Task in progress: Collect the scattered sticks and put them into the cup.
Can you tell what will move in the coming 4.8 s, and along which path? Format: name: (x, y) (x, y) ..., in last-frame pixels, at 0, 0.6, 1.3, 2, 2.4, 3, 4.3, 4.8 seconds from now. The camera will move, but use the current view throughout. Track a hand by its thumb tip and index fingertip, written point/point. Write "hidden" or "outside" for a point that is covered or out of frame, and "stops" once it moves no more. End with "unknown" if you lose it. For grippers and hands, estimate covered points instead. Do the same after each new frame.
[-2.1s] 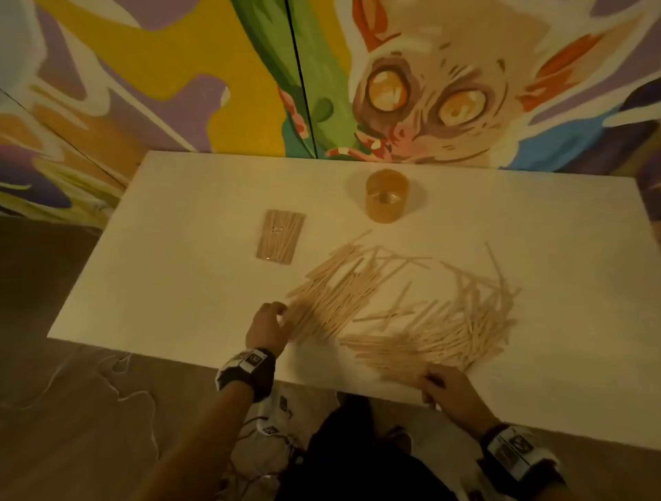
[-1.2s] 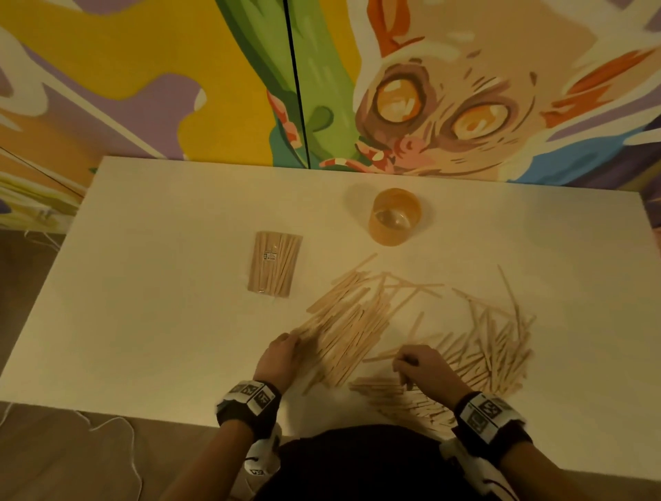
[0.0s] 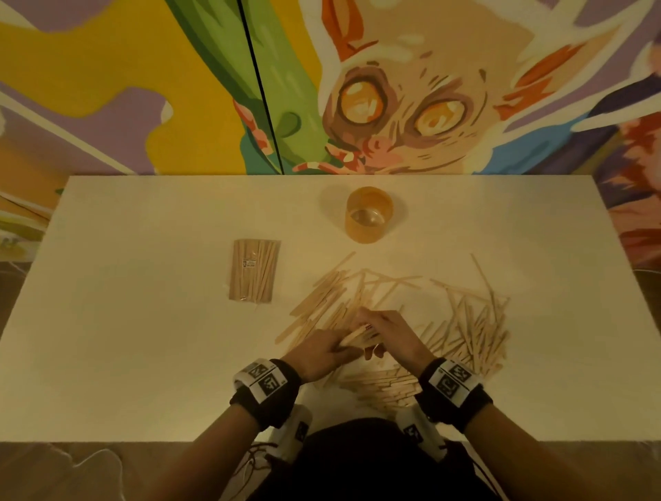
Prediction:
bundle of wooden sticks: (354, 336) (365, 321) (354, 318) (367, 317) (371, 307) (386, 197) (366, 201) (366, 201)
left hand: (363, 349)/(366, 345) (381, 332)/(372, 317) (339, 291)/(347, 314) (357, 303)/(359, 312) (359, 291)/(364, 304) (355, 228)/(350, 205) (308, 354)/(314, 351) (349, 339)/(330, 311)
right hand: (357, 312)/(353, 334) (367, 323)/(367, 322) (374, 306)/(367, 314) (382, 292)/(380, 316) (385, 285)/(389, 308) (394, 170)/(408, 181) (403, 336)/(406, 351) (409, 363)/(413, 379)

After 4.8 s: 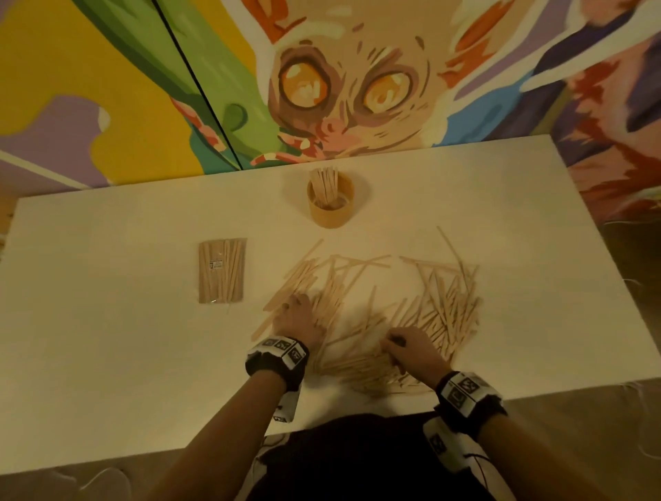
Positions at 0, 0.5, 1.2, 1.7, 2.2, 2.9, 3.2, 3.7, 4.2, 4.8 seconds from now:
bundle of wooden sticks: (322, 306) (316, 313) (306, 328) (339, 332) (334, 324) (335, 310) (343, 312) (346, 310) (346, 310) (335, 306)
left hand: (325, 326)/(303, 301) (310, 322)/(305, 323) (299, 338)/(301, 348) (328, 346)/(330, 356) (339, 334)/(339, 341) (336, 316)/(332, 329) (338, 320)/(337, 333) (341, 317)/(339, 329) (343, 315)/(337, 328) (349, 331)/(341, 318)
right hand: (383, 341)/(388, 356) (390, 345)/(394, 359) (366, 330)/(369, 342) (363, 297)/(359, 317) (342, 318)/(345, 321) (376, 274)/(373, 279) (368, 279)/(361, 295) (377, 285)/(369, 284) (373, 287)/(369, 284) (342, 293)/(339, 304)

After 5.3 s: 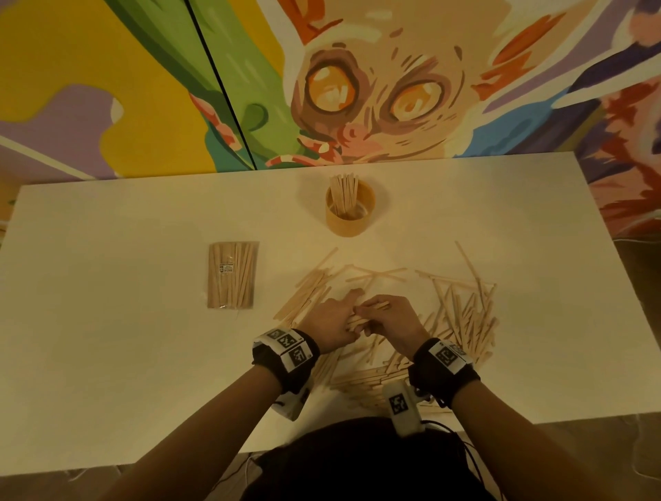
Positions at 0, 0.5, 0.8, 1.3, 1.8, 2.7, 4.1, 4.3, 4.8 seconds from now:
bundle of wooden sticks: (360, 318) (350, 308) (350, 323) (346, 310) (346, 303) (352, 305) (378, 195) (370, 185) (356, 192)
left hand: (362, 330)/(364, 293) (336, 290)/(333, 308) (347, 309)/(336, 332) (324, 289)/(329, 306) (328, 284)/(335, 297) (333, 283)/(341, 301) (338, 214)/(336, 206) (342, 219)/(339, 212) (310, 231)/(314, 225)
right hand: (354, 310)/(358, 312) (373, 298)/(372, 302) (358, 310)/(359, 314) (369, 302)/(373, 309) (368, 279)/(368, 301) (376, 274)/(370, 298) (401, 167)/(400, 188) (374, 154)/(380, 168) (349, 177)/(352, 155)

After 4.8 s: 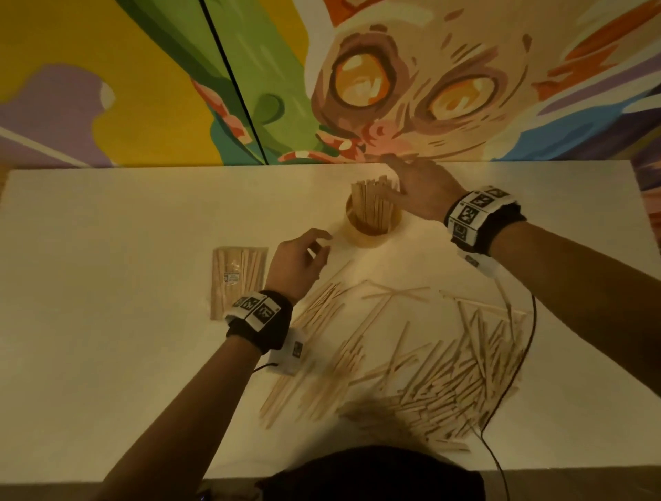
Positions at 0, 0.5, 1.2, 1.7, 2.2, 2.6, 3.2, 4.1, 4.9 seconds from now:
bundle of wooden sticks: (333, 380) (333, 380) (349, 358) (331, 363) (353, 386) (366, 376) (370, 363) (369, 370) (357, 379)
left hand: (327, 248)/(332, 240) (286, 390)/(282, 382) (345, 382)/(338, 353) (315, 378)/(322, 366) (337, 403)/(330, 409) (347, 398)/(343, 407) (358, 375)/(350, 383) (364, 377)/(354, 386) (352, 382)/(358, 356)
right hand: (376, 187)/(380, 160) (413, 347)/(413, 357) (417, 417)/(419, 430) (415, 411)/(418, 427) (409, 339)/(403, 346) (411, 341)/(405, 341) (409, 338)/(408, 338) (380, 352)/(376, 360) (357, 379)/(357, 379)

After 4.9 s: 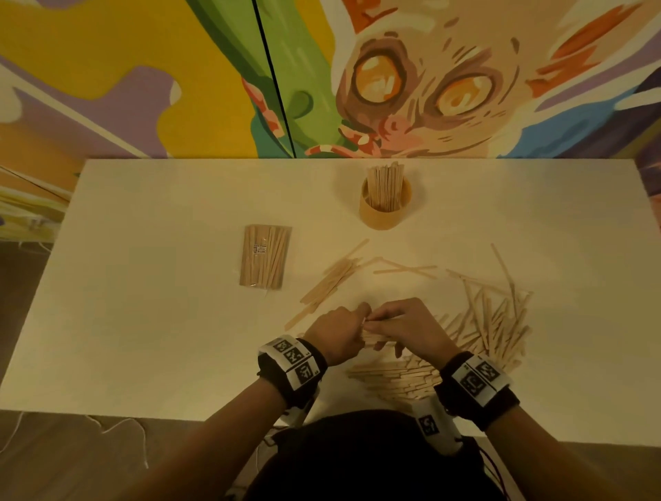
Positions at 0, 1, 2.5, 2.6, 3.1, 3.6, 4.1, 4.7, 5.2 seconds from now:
bundle of wooden sticks: (366, 326) (352, 333) (355, 301) (361, 299) (372, 300) (383, 293) (377, 261) (409, 177) (398, 182)
left hand: (362, 334)/(367, 314) (346, 321)/(340, 331) (340, 281)/(337, 302) (347, 285)/(350, 302) (367, 307)/(359, 310) (377, 289)/(375, 280) (360, 246)/(365, 261) (356, 221)/(365, 228) (328, 258)/(336, 263)
right hand: (366, 323)/(366, 325) (370, 330)/(367, 332) (372, 269)/(372, 291) (374, 267)/(376, 288) (380, 265)/(386, 292) (390, 261)/(398, 289) (386, 240)/(387, 258) (410, 146)/(422, 157) (395, 172)/(411, 160)

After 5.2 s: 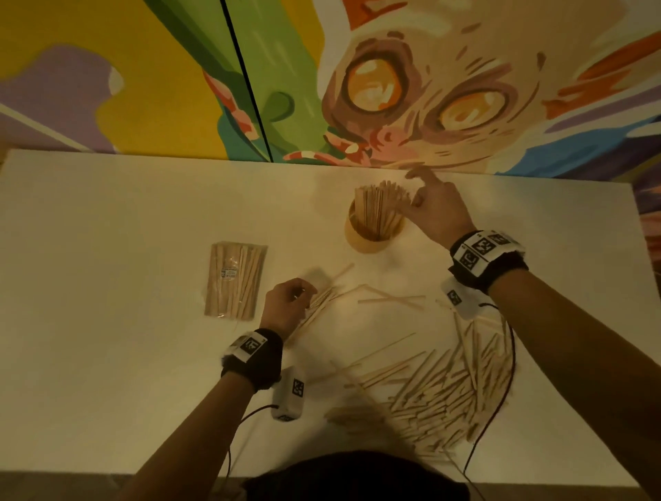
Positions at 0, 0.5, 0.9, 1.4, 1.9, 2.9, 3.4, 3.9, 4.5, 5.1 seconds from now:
bundle of wooden sticks: (319, 302) (314, 306) (326, 289) (319, 311) (321, 323) (358, 376) (339, 382) (341, 376) (339, 376) (343, 364)
left hand: (308, 290)/(316, 296) (312, 332)/(301, 295) (330, 299)/(322, 282) (308, 324)/(309, 313) (297, 337)/(308, 316) (357, 385)/(348, 385) (338, 361)/(331, 402) (337, 345)/(336, 401) (331, 346)/(339, 401) (315, 348)/(323, 362)
right hand: (388, 200)/(406, 183) (412, 352)/(413, 366) (414, 405)/(416, 426) (412, 413)/(412, 430) (407, 406)/(405, 424) (422, 330)/(406, 333) (376, 330)/(360, 352) (344, 333)/(352, 360) (330, 384)/(338, 365) (370, 357)/(369, 356)

